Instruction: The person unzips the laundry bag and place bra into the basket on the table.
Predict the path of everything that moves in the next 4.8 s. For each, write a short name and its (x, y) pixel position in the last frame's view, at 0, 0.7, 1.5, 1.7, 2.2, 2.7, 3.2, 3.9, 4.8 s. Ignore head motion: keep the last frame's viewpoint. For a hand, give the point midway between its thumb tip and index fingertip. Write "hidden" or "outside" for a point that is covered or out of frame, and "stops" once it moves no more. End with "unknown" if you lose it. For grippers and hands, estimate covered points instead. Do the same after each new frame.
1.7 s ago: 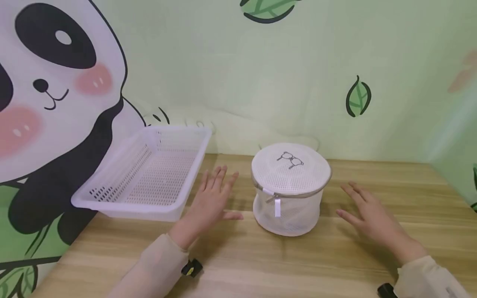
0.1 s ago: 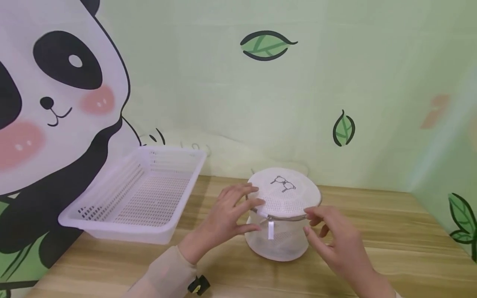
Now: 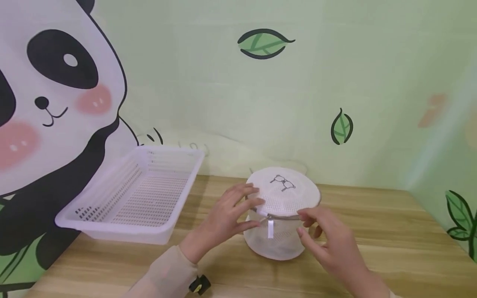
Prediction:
left hand: (257, 209) (264, 207) (268, 211) (268, 211) (270, 212) (271, 213) (270, 212) (270, 212) (276, 215)
right hand: (292, 217) (284, 220) (280, 223) (280, 224) stops

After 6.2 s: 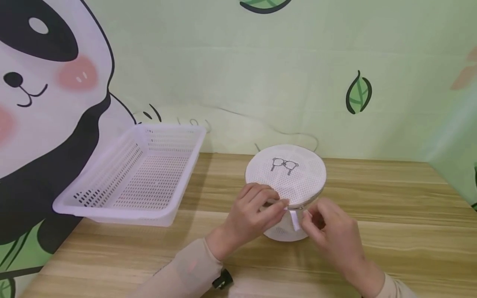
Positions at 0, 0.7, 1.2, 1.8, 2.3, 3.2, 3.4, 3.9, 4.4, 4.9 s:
left hand: (279, 199) (276, 198) (274, 197) (269, 193) (267, 192) (265, 191) (264, 190) (263, 190) (260, 187) (258, 185)
right hand: (301, 211) (304, 208) (305, 207) (312, 203) (313, 204) (313, 202) (314, 202) (316, 201) (313, 201) (310, 204)

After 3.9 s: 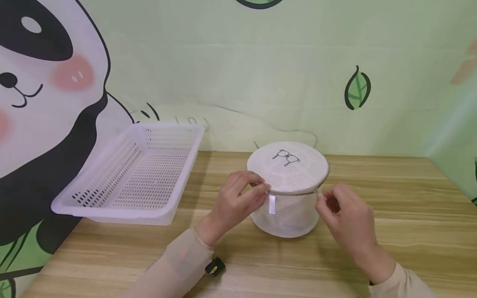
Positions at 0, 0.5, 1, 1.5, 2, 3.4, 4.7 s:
left hand: (263, 186) (259, 183) (257, 181) (256, 181) (275, 196) stops
right hand: (316, 196) (312, 196) (309, 199) (306, 201) (299, 204) (287, 208) (288, 213)

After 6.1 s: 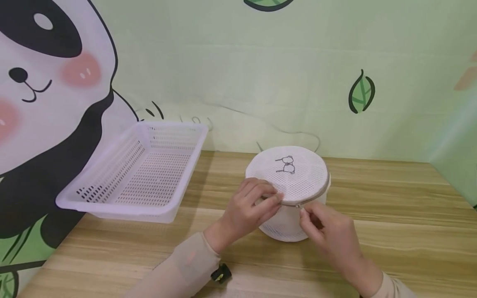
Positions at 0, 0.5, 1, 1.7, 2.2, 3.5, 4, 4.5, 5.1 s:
left hand: (276, 195) (274, 194) (271, 192) (269, 190) (268, 189) (263, 185) (262, 184) (269, 190) (282, 199)
right hand: (296, 210) (299, 209) (301, 207) (305, 206) (306, 206) (305, 206) (306, 206) (306, 206) (300, 210)

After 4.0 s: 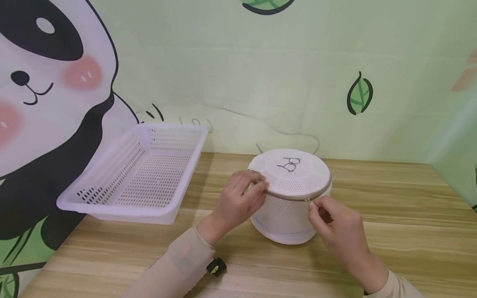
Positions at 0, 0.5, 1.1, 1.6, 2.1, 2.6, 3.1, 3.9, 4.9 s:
left hand: (261, 184) (269, 190) (281, 198) (283, 200) (281, 200) (280, 201) (279, 200) (275, 198) (272, 198)
right hand: (305, 205) (305, 205) (299, 209) (293, 213) (288, 215) (287, 215) (289, 215) (294, 212) (301, 209)

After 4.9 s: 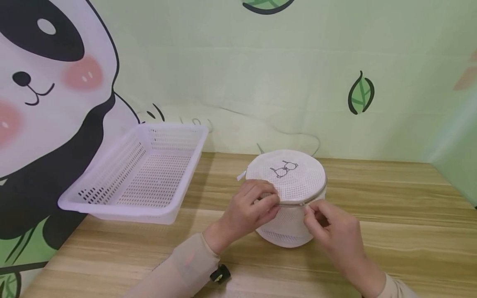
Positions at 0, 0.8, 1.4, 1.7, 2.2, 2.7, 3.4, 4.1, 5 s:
left hand: (272, 198) (268, 196) (265, 192) (263, 191) (259, 187) (258, 186) (256, 182) (255, 179) (261, 186)
right hand: (301, 210) (306, 206) (310, 203) (310, 203) (311, 202) (312, 200) (311, 202) (304, 206) (298, 209)

